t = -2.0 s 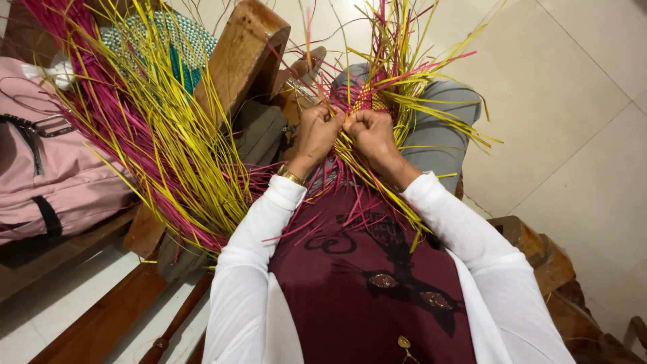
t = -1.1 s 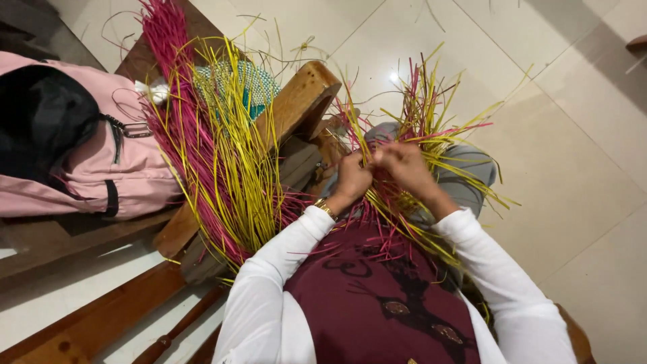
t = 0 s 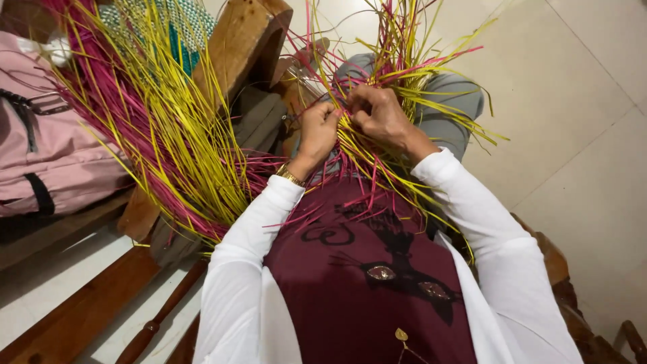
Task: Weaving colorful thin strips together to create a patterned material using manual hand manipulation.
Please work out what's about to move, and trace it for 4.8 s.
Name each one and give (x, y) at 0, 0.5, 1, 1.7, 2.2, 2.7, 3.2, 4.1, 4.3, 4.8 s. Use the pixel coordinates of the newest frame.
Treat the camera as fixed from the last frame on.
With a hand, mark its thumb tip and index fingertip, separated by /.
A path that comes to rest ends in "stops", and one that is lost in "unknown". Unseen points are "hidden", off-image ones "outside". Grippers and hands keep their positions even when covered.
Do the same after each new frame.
left hand: (339, 114)/(341, 120) (337, 117)/(341, 122) (332, 116)/(339, 116) (331, 116)/(337, 113) (328, 115)/(333, 106) (331, 112)/(338, 106) (333, 110)/(341, 106) (341, 106)/(344, 105) (348, 117)/(353, 109) (361, 111)/(354, 119)
right hand: (357, 118)/(348, 111) (350, 123)/(347, 110) (352, 124)/(347, 110) (349, 117)/(334, 120) (338, 110)/(330, 103) (336, 109)/(331, 99) (342, 111)/(337, 111) (349, 106)/(341, 110) (348, 103)/(343, 103) (355, 130)/(359, 120)

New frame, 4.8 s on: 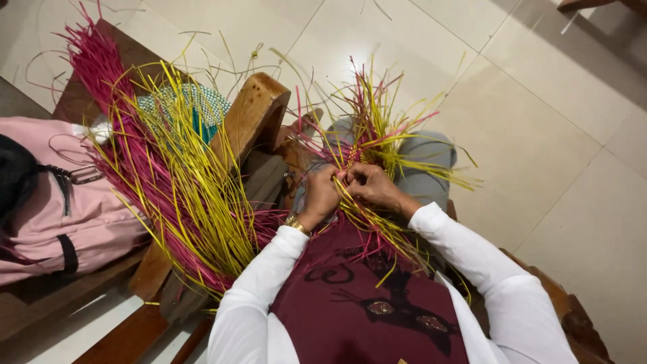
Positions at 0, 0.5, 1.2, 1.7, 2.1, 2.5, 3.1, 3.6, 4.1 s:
left hand: (346, 174)/(340, 181) (342, 168)/(339, 178) (312, 154)/(307, 153) (327, 178)/(318, 173) (358, 195)/(351, 164) (358, 199)/(352, 167) (352, 187)/(342, 143) (362, 221)/(353, 180) (256, 178)/(250, 168)
right hand: (342, 191)/(346, 182) (340, 198)/(346, 190) (339, 208)/(348, 193) (342, 204)/(350, 193) stops

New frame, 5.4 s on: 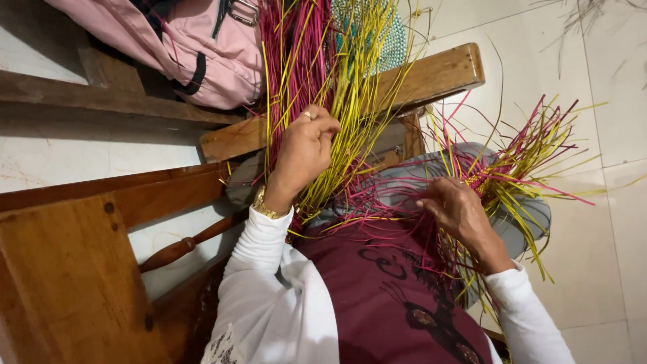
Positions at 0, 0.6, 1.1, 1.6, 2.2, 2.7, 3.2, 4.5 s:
pink and yellow woven piece: (467, 186) (475, 184) (495, 201) stops
single yellow strip: hidden hidden (491, 188) (568, 230) (610, 218) (479, 236) (512, 220) (519, 178)
left hand: (328, 132)/(338, 129) (330, 143)/(327, 143) (455, 185)/(479, 186) (477, 162)/(485, 163) (450, 191)/(457, 194) (463, 230)/(471, 234) (437, 220)/(448, 222) (518, 153)/(506, 160)
right hand: (419, 204)/(426, 195) (425, 207)/(435, 200) (475, 218)/(489, 192) (641, 254)/(613, 264) outside (499, 228)/(497, 216) (626, 238)/(629, 234) (521, 209)/(523, 210)

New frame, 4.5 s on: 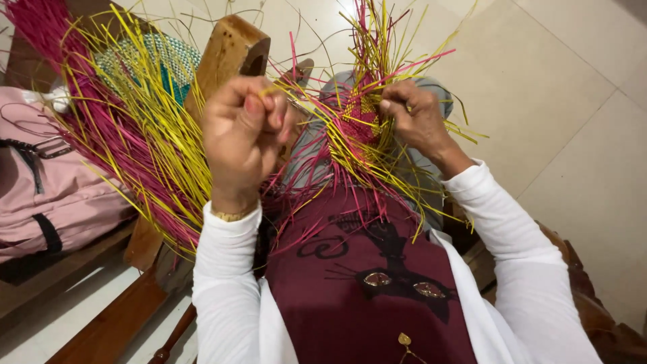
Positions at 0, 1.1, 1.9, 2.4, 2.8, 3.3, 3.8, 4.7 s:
left hand: (262, 102)/(271, 109) (335, 120)/(333, 120) (336, 127)/(337, 127) (334, 126)/(335, 129) (333, 130)/(335, 134) (332, 127)/(336, 131) (334, 126)/(338, 129) (332, 123)/(325, 129)
right hand: (383, 100)/(384, 100) (342, 132)/(342, 125) (346, 136)/(343, 137) (345, 135)/(342, 137) (348, 141)/(346, 142) (347, 134)/(343, 137) (337, 129)/(340, 123) (326, 143)/(327, 134)

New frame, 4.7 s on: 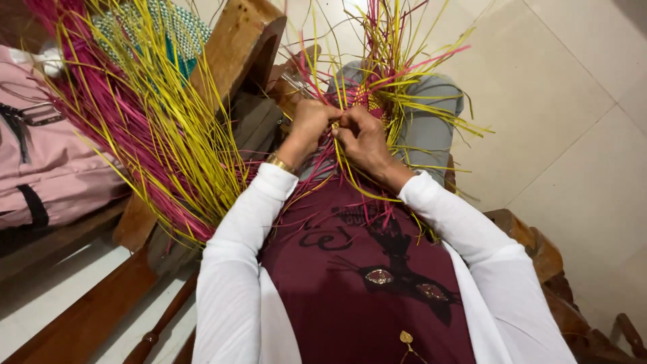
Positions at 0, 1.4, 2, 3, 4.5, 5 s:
pink and yellow woven piece: (358, 105) (353, 106) (355, 108) (359, 107) (352, 139) (353, 109)
left hand: (340, 111)/(333, 117) (327, 110)/(331, 107) (325, 122)/(326, 122) (337, 124)/(337, 121) (337, 123)/(337, 127) (330, 120)/(332, 128)
right hand: (334, 132)/(337, 123) (343, 117)/(345, 115) (349, 126)/(347, 124) (346, 123)/(346, 123) (345, 97)/(335, 112) (350, 130)/(343, 124)

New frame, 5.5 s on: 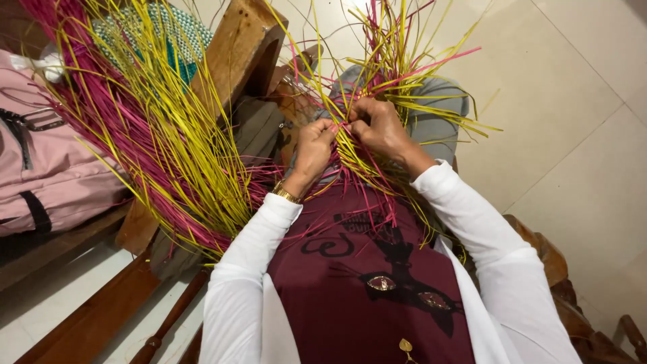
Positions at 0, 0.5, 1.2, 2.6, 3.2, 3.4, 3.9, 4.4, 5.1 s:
pink and yellow woven piece: (358, 111) (359, 111) (360, 111) (360, 115) (376, 116) (350, 109) (340, 111) (372, 122) (341, 104)
single pink strip: hidden hidden hidden hidden hidden hidden hidden (113, 173) (226, 172)
left hand: (334, 127)/(341, 130) (335, 132)/(341, 133) (337, 126)/(338, 125) (333, 100)/(332, 95) (356, 125)/(349, 93) (300, 166)/(296, 148) (162, 153)/(159, 147) (119, 176)/(114, 169) (207, 182)/(218, 172)
right hand: (352, 128)/(351, 122) (341, 128)/(334, 122) (340, 120)/(337, 114) (342, 149)/(349, 146) (358, 148)/(362, 144) (339, 147)/(342, 141) (327, 150)/(328, 147) (371, 127)/(374, 122) (350, 108)/(347, 104)

